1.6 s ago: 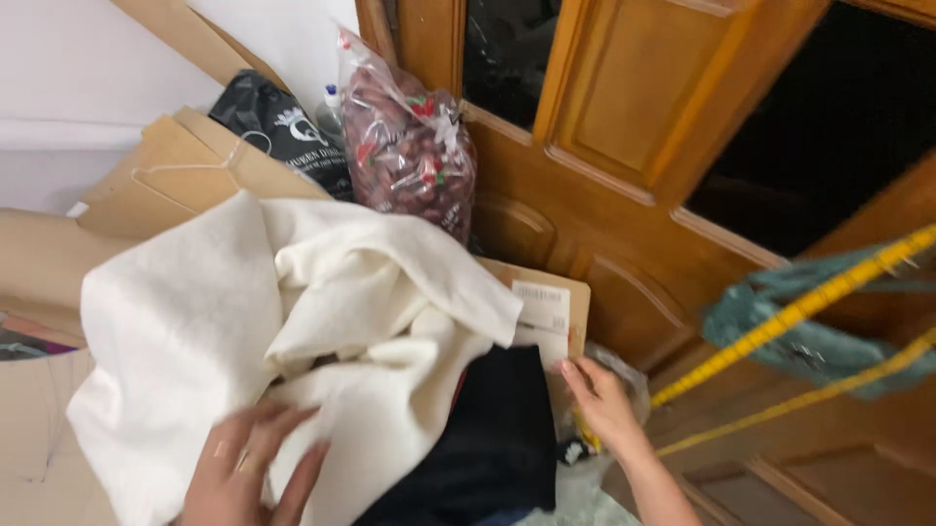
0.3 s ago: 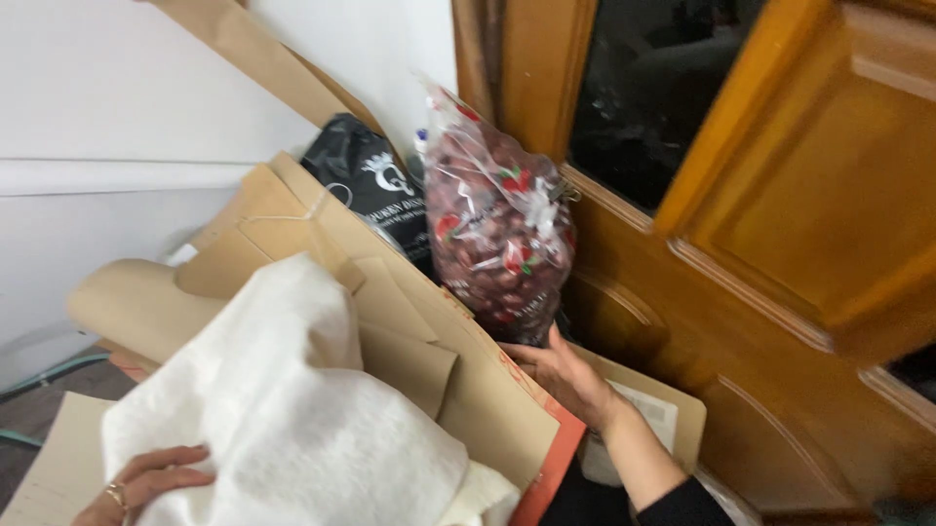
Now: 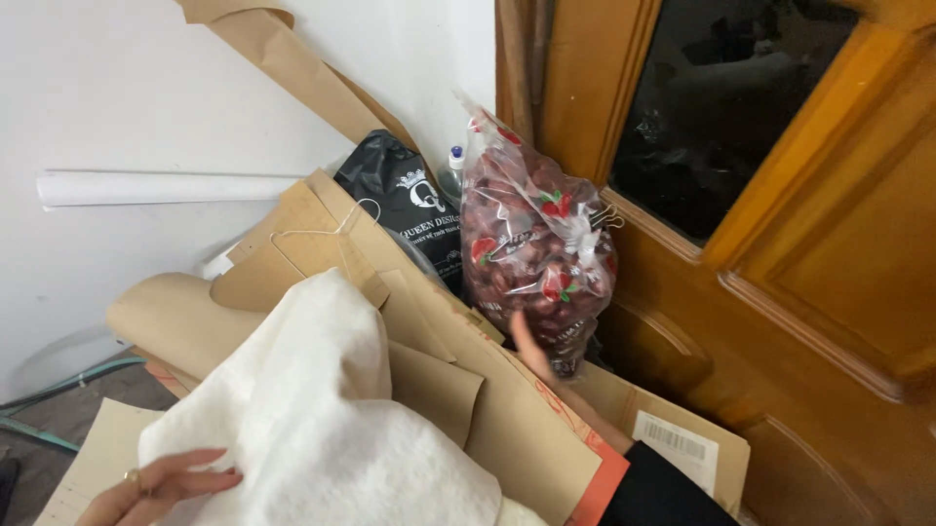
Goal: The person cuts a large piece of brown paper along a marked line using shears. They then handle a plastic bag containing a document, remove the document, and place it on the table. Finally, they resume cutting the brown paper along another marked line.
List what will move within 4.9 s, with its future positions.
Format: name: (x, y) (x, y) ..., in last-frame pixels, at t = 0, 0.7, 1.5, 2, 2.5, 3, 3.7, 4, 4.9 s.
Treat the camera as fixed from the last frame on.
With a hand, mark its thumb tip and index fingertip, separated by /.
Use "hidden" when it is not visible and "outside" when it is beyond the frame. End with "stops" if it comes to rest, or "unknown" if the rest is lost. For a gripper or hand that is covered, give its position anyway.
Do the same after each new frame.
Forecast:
white fabric: (322, 431) (322, 414) (280, 425) (289, 440) (159, 416) (154, 416) (162, 417) (169, 413) outside
stack of brown cardboard patterns: (366, 278) (308, 290) (202, 262) (170, 271) (158, 281) (155, 286) (163, 290) (176, 287) (170, 267)
translucent bag with yellow paper: hidden (382, 274) (300, 297) (272, 313) (240, 304) (234, 309) (244, 312) (250, 308) (202, 238)
clear plastic document bag: hidden hidden (274, 218) (274, 218) (274, 218) (277, 216) (280, 203) (284, 198) (278, 383)
stack of handwritten papers: hidden hidden (289, 259) (289, 259) (289, 259) (286, 261) (294, 238) (296, 235) hidden
left hand: (165, 477)/(218, 465) (304, 356)/(329, 348) (269, 401)/(331, 347) (292, 418)/(308, 387) (308, 446)/(311, 398) (292, 399)/(307, 394) (297, 401)/(311, 393) (299, 397)/(315, 392) (331, 339)/(336, 297)
right hand: (511, 317)/(480, 318) (419, 360)/(406, 323) (330, 419)/(311, 384) (361, 282)/(357, 305) (306, 289)/(346, 260) (308, 291)/(316, 279) (336, 284)/(336, 272) (337, 283)/(337, 268) (442, 369)/(413, 356)

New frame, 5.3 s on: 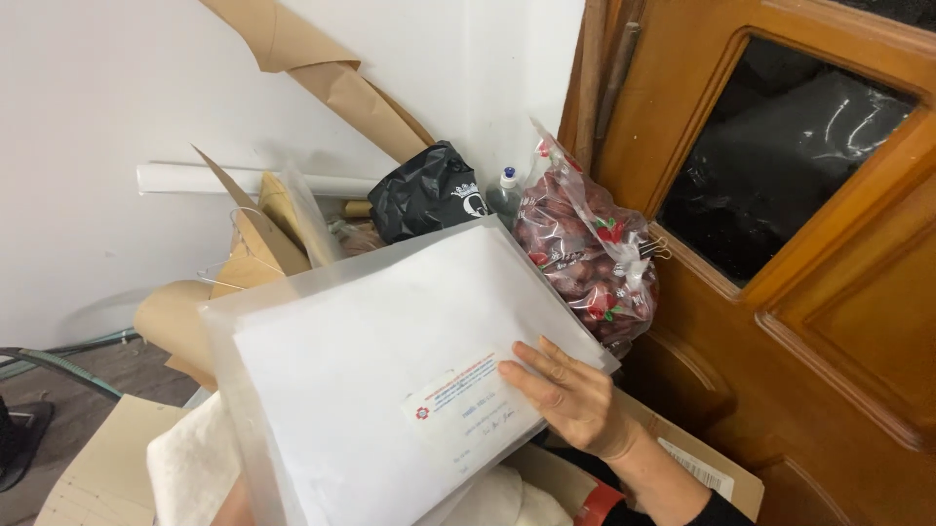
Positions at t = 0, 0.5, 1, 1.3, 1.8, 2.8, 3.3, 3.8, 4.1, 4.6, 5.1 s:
stack of brown cardboard patterns: (256, 248) (380, 226) stops
clear plastic document bag: (402, 373) (542, 165) (362, 365) (225, 513) outside outside outside outside outside outside outside
stack of handwritten papers: hidden (571, 448) (491, 376) outside outside outside (21, 515) (400, 248) (282, 328) stops
printed document with red stamp: hidden (552, 158) hidden hidden hidden outside outside outside outside outside outside
left hand: (403, 322)/(396, 263) (410, 264)/(444, 264) outside/(273, 420) outside outside outside unknown
right hand: (536, 385)/(512, 368) (682, 343)/(688, 345) outside/(660, 505) outside outside outside outside/(87, 486) (398, 275)/(411, 238) (138, 502)/(130, 510) outside outside

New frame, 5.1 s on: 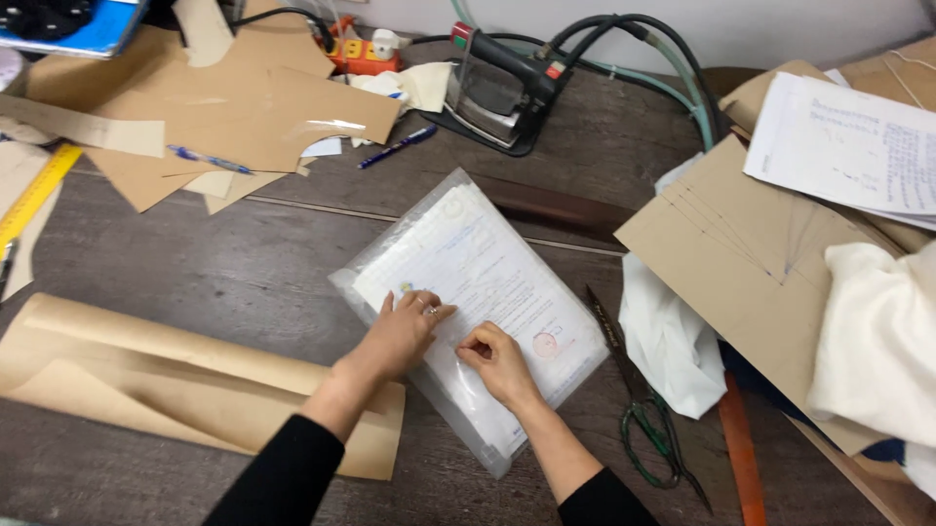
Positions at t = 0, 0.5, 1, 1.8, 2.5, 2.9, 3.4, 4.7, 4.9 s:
printed document with red stamp: (480, 314) (484, 314) (482, 314) (483, 314) (482, 314) (481, 319) (477, 319) (359, 401) (291, 408)
left hand: (430, 339)/(449, 312) (401, 368)/(394, 361) (404, 371)/(398, 363) (424, 365)/(401, 336) (426, 366)/(405, 339) (437, 353)/(411, 346) (439, 352)/(406, 345) (280, 402)/(287, 393) (154, 398)/(150, 433)
right hand: (456, 353)/(459, 348) (452, 352)/(447, 360) (444, 389)/(447, 350) (462, 370)/(458, 372) (461, 369)/(458, 371) (462, 367)/(456, 369) (465, 366)/(460, 368) (454, 381)/(450, 377) (450, 400)/(447, 387)

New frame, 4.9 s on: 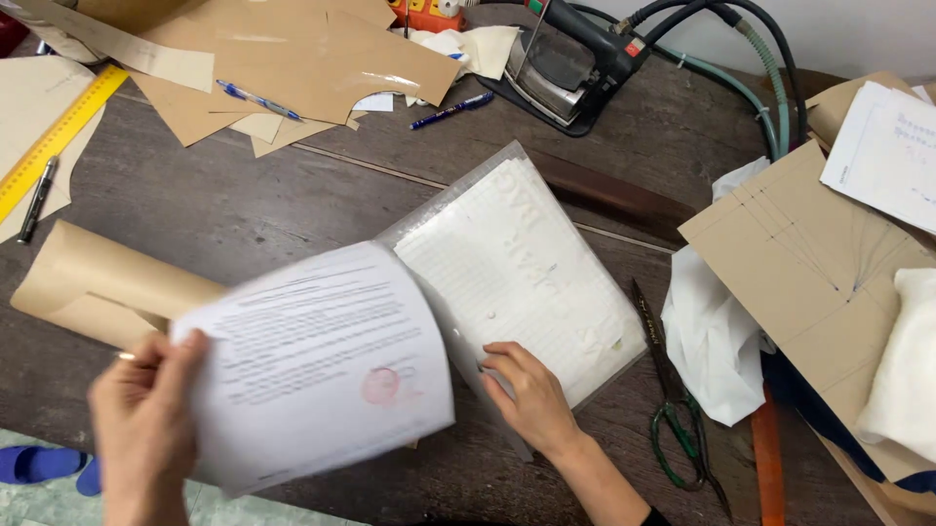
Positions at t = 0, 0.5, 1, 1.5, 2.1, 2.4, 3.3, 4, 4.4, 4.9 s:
clear plastic document bag: (515, 285) (512, 285) (497, 302) (505, 295) (498, 265) (481, 254) outside outside stops
printed document with red stamp: (314, 365) (226, 289) (216, 165) stops
large curled brown paper: (124, 292) (124, 292) (124, 292) (124, 292) (124, 292) (124, 292) (124, 292) (131, 318) (247, 339) (264, 354)
left hand: (194, 337)/(188, 372) (153, 167)/(135, 227) (421, 277)/(397, 245) (412, 315)/(390, 309) (435, 294)/(417, 280) (416, 292)/(424, 278) outside outside (318, 375)/(322, 373) (382, 406)/(359, 333)
right hand: (484, 377)/(480, 364) (476, 405)/(503, 335) (571, 289)/(596, 262) (566, 263)/(563, 253) (580, 286)/(580, 251) (621, 258)/(574, 235) (433, 405)/(426, 361) (463, 351)/(472, 388) (502, 348)/(485, 363) (604, 386)/(606, 373)

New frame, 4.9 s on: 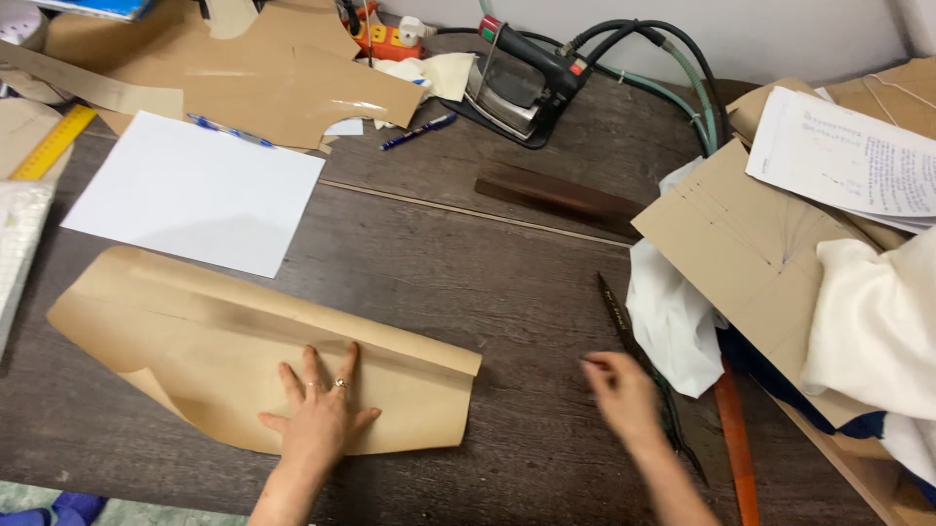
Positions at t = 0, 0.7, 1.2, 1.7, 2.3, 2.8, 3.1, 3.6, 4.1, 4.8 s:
green-handled shears: (643, 365) (642, 371) (642, 369) (620, 375) (566, 363) (565, 362) (566, 362) (564, 362) (567, 365) (611, 382)
left hand: (380, 410)/(353, 342) (394, 418)/(359, 341) (395, 418)/(358, 341) (395, 418)/(359, 341) (394, 418)/(358, 341) (396, 418)/(359, 340) (395, 418)/(359, 340) (393, 417)/(359, 340) (395, 418)/(359, 341) (391, 388)/(361, 344)
right hand: (588, 369)/(588, 358) (645, 407)/(654, 370) (649, 414)/(659, 366) (627, 418)/(635, 365) (577, 406)/(577, 348) (576, 404)/(576, 344) (576, 403)/(575, 344) (577, 405)/(574, 345) (578, 405)/(574, 344) (613, 393)/(631, 403)

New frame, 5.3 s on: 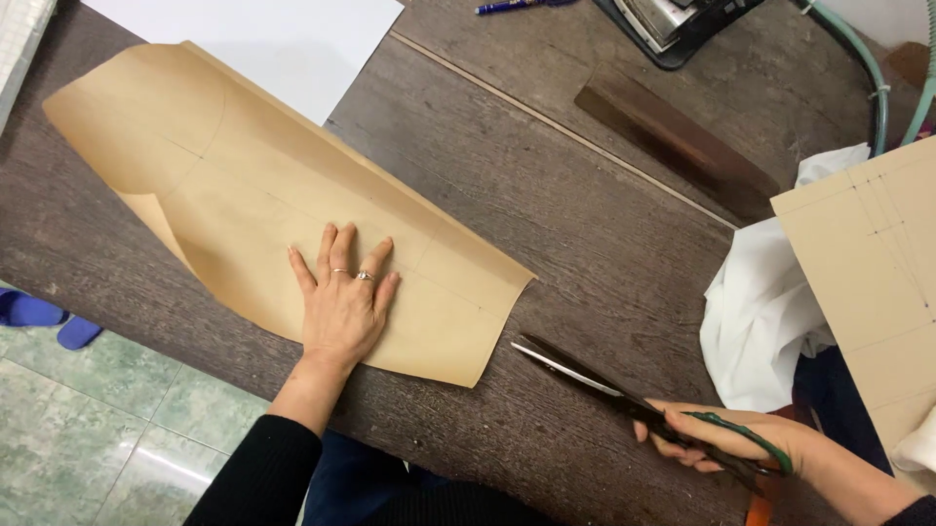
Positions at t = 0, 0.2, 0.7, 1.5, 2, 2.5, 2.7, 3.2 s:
large curled brown paper: (285, 216) (285, 214) (285, 212) (295, 209) (303, 210) stops
green-handled shears: (651, 413) (639, 414) (618, 380) (606, 378) stops
left hand: (397, 278)/(387, 243) (396, 277)/(387, 236) (424, 301)/(389, 235) (436, 340)/(389, 232) stops
right hand: (661, 412)/(638, 447) (647, 411)/(622, 447) (619, 396)/(604, 400) (603, 395)/(599, 402) (602, 399)/(595, 403) (604, 405)/(596, 404) (600, 403)/(596, 404) (594, 398)/(605, 407)

